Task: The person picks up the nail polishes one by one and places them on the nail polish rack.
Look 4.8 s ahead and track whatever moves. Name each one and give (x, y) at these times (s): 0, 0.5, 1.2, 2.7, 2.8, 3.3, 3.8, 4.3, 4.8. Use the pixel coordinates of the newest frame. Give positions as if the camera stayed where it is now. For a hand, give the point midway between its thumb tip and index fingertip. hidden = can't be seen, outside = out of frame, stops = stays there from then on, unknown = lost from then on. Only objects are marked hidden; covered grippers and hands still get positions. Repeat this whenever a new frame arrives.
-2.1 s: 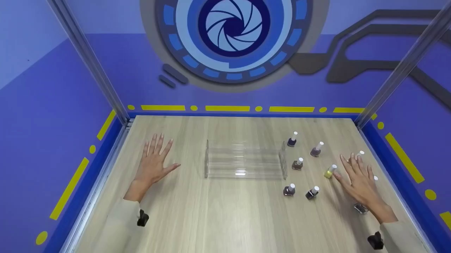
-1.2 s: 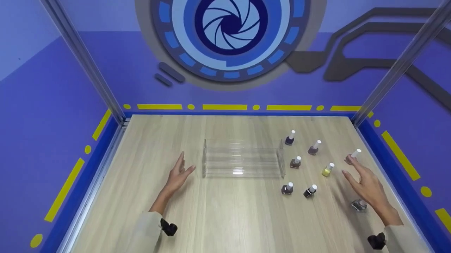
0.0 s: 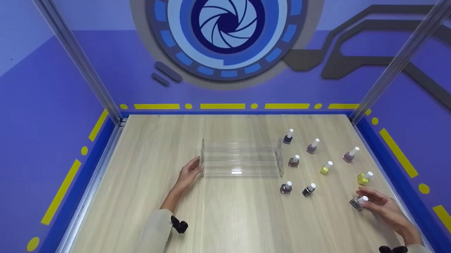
gray nail polish bottle: (358, 202) (359, 200) (353, 183) (294, 138) (290, 138) (277, 135) (265, 132) (244, 135) (226, 139)
right hand: (359, 196) (361, 199) (355, 182) (297, 137) (294, 137) (280, 135) (268, 132) (247, 135) (228, 138)

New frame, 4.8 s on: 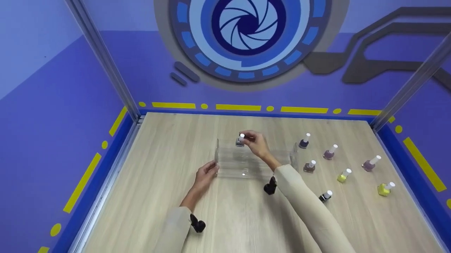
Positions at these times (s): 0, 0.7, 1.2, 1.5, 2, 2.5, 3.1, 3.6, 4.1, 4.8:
black nail polish bottle: (325, 197) (325, 197) (325, 197) (325, 197) (325, 197) (325, 197) (325, 197) (324, 197) (322, 195) (321, 175)
right hand: (243, 139) (237, 142) (257, 141) (275, 144) (302, 157) (315, 168) (327, 187) (329, 196) (326, 193) (326, 174)

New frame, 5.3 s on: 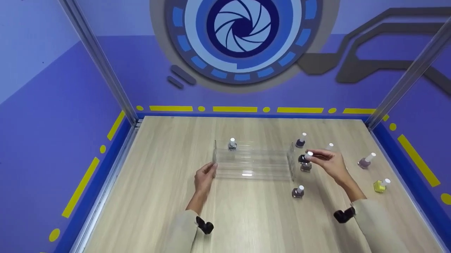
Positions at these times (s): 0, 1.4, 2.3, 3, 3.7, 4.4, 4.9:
black nail polish bottle: (305, 157) (252, 151) (232, 157) stops
right hand: (310, 158) (256, 150) (234, 156) (242, 155) (292, 162) (306, 184) (299, 191)

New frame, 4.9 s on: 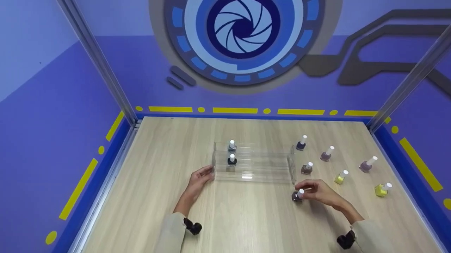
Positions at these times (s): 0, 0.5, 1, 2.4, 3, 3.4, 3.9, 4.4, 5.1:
dark purple nail polish bottle: (297, 195) (298, 194) (295, 183) (252, 169) (236, 170) (232, 173) stops
right hand: (300, 194) (300, 193) (297, 183) (254, 169) (238, 169) (232, 172) (233, 174) (242, 172) (290, 161)

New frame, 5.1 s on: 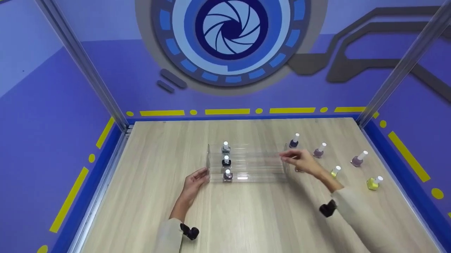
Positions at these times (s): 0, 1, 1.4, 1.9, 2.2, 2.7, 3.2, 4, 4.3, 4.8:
wide yellow nail polish bottle: (374, 183) (374, 183) (374, 183) (374, 183) (374, 183) (372, 175) (354, 157) (315, 142) (299, 138) (272, 140)
right hand: (284, 160) (375, 162) (377, 174) (375, 179) (375, 179) (376, 172) (357, 153) (320, 140) (303, 135) (275, 137)

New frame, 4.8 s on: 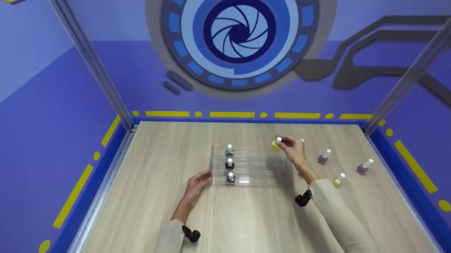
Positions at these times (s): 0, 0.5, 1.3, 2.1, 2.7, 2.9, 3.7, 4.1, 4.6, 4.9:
wide yellow nail polish bottle: (276, 144) (257, 149) (251, 152) stops
brown nail polish bottle: (304, 172) (304, 172) (304, 172) (304, 172) (304, 172) (304, 172) (307, 166) (300, 163) (282, 164) (272, 165)
right hand: (279, 142) (260, 146) (257, 151) (307, 159) (308, 169) (308, 170) (313, 166) (305, 162) (287, 163) (276, 165)

